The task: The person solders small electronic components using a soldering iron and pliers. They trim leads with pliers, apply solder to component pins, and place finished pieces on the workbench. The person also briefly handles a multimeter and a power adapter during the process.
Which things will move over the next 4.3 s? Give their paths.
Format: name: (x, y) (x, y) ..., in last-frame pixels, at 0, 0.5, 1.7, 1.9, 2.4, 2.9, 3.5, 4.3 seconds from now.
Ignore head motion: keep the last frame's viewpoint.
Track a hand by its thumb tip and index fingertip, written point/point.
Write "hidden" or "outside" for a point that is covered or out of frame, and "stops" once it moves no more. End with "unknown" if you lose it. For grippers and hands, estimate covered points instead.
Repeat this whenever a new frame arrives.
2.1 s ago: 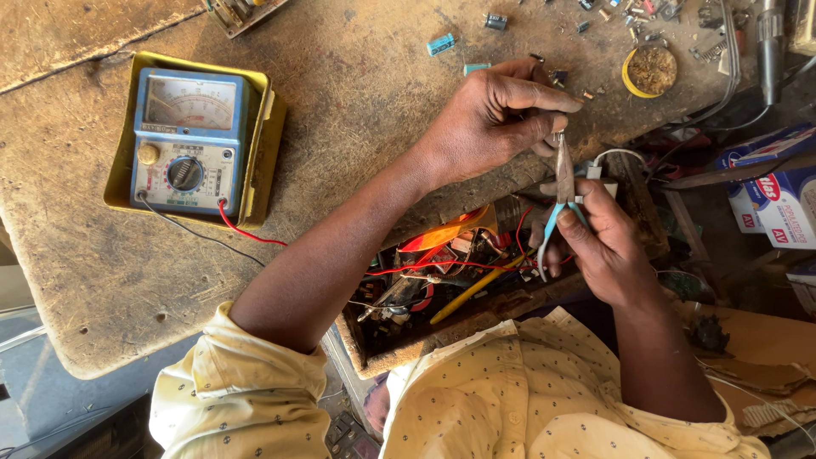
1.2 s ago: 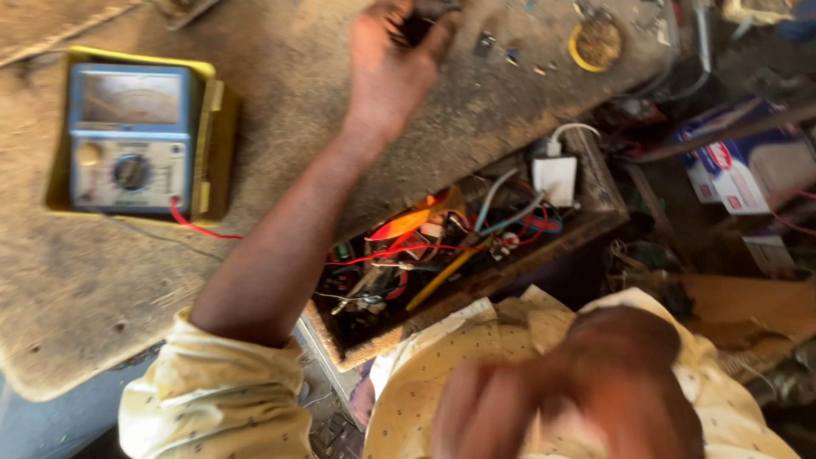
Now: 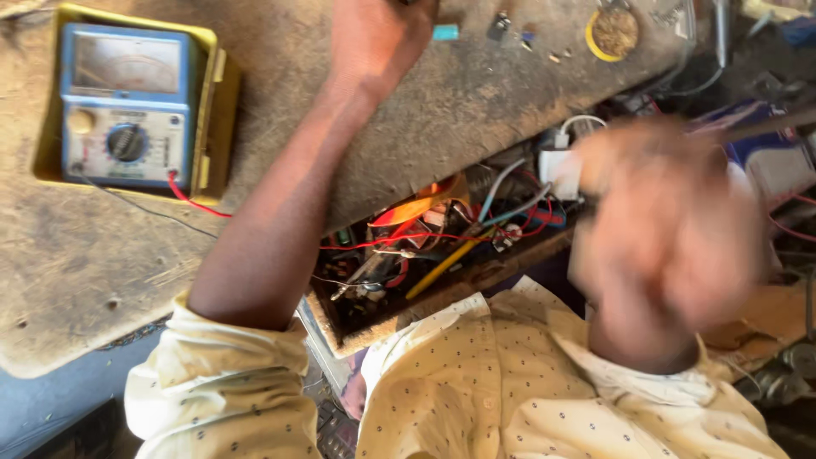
soldering iron: (722, 26) (722, 26) (722, 26) (722, 26) (722, 26) (722, 26) outside (662, 103)
small blue electronic component: (527, 40) (529, 44) (606, 36) (608, 34) (580, 37) (518, 41) (515, 14) (521, 42)
left hand: outside (434, 7)/(436, 1) outside outside (515, 55)/(522, 40) (509, 51)/(522, 28) (506, 19)/(523, 1) (514, 37)/(524, 23)
right hand: (568, 238)/(589, 218) (543, 52)/(544, 34) (615, 42)/(608, 30) (624, 40)/(618, 34) (587, 55)/(596, 44) (529, 65)/(532, 46) (732, 38)/(752, 30) (710, 125)/(718, 119)

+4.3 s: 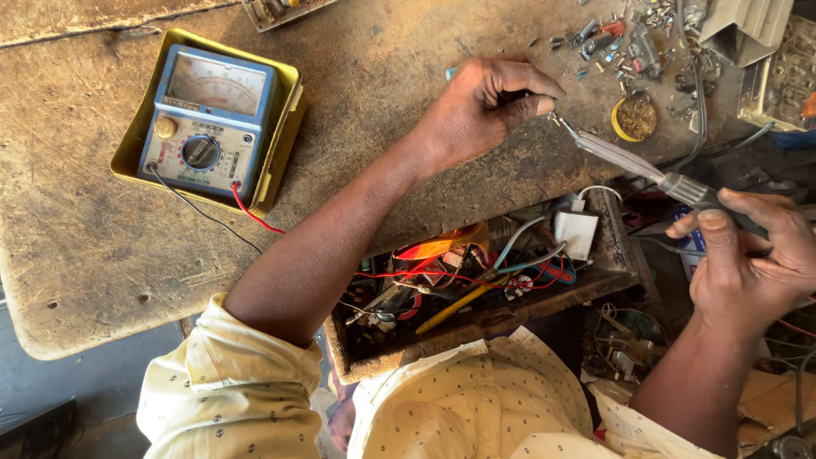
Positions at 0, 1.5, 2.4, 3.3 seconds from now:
soldering iron: (676, 186) (652, 190) stops
right hand: (715, 211)/(722, 207) (678, 214)/(697, 207) (682, 219)/(706, 209) (680, 214)/(694, 209)

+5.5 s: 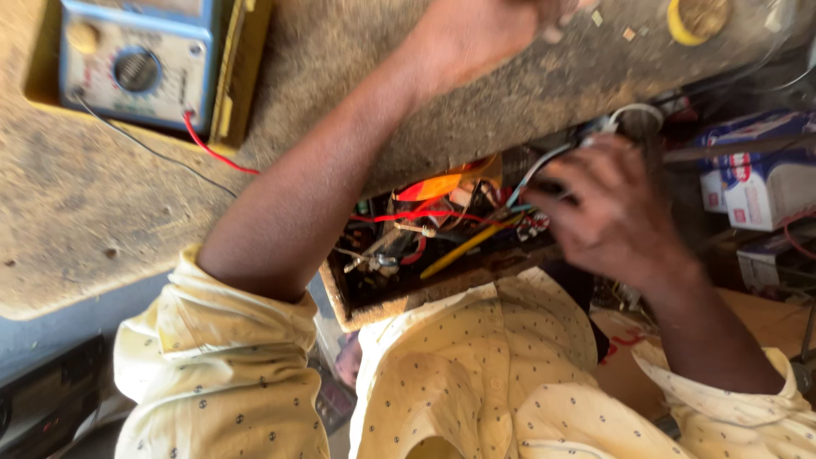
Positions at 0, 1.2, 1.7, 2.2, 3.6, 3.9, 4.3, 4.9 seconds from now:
blue-handled pliers: (515, 204) (588, 160) (594, 142) (597, 139) (598, 149) (599, 153) (600, 161) (596, 154)
small blue electronic component: hidden (613, 49) (614, 61) (614, 62) (612, 74) (609, 78) stops
left hand: (580, 4)/outside (591, 54)/(623, 40) (595, 63)/(626, 56) (590, 67)/(622, 56) (591, 80)/(621, 71) (593, 84)/(620, 78) (597, 77)/(624, 64) (595, 88)/(619, 77)
right hand: (552, 206)/(520, 193) (579, 179)/(562, 144) (589, 161)/(568, 123) (591, 158)/(561, 122) (593, 169)/(559, 136) (596, 167)/(560, 146) (595, 173)/(566, 148) (590, 172)/(559, 143)

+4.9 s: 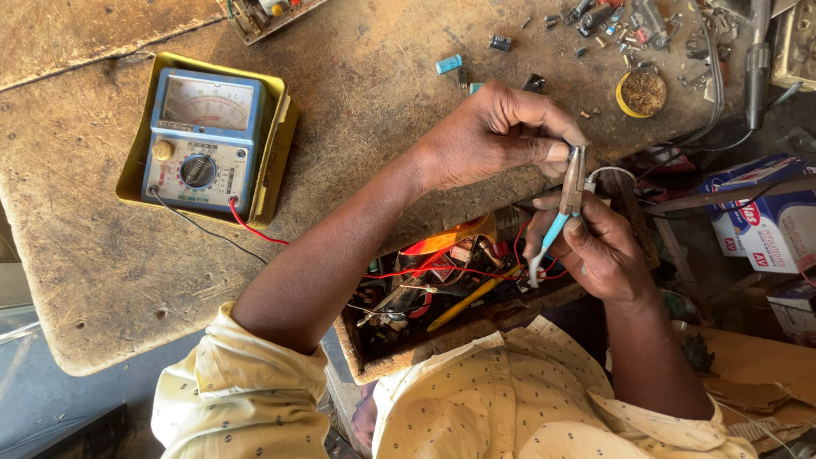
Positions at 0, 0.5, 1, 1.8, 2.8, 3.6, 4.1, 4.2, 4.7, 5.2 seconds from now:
right hand: (573, 225)/(542, 202) (584, 223)/(544, 212) (574, 236)/(541, 212) (574, 229)/(534, 206) (571, 228)/(536, 209) (593, 227)/(556, 207) (575, 225)/(544, 208) (573, 224)/(542, 207) (575, 225)/(547, 214) (577, 232)/(544, 209)

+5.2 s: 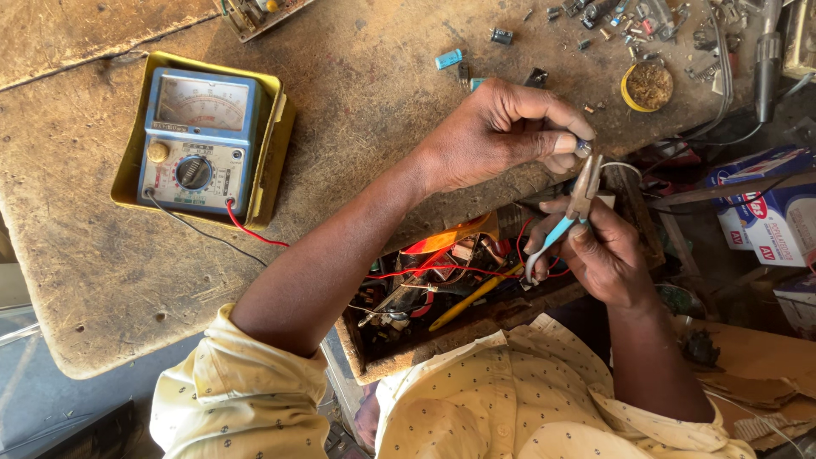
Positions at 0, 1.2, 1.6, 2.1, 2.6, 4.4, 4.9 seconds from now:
blue-handled pliers: (575, 215) (587, 211) (574, 219) (567, 216) (562, 224) (509, 254) (509, 254)
right hand: (581, 230)/(547, 206) (599, 222)/(560, 202) (581, 231)/(550, 211) (574, 228)/(540, 208) (569, 236)/(538, 216) (606, 182)/(639, 164) (603, 192)/(634, 185)

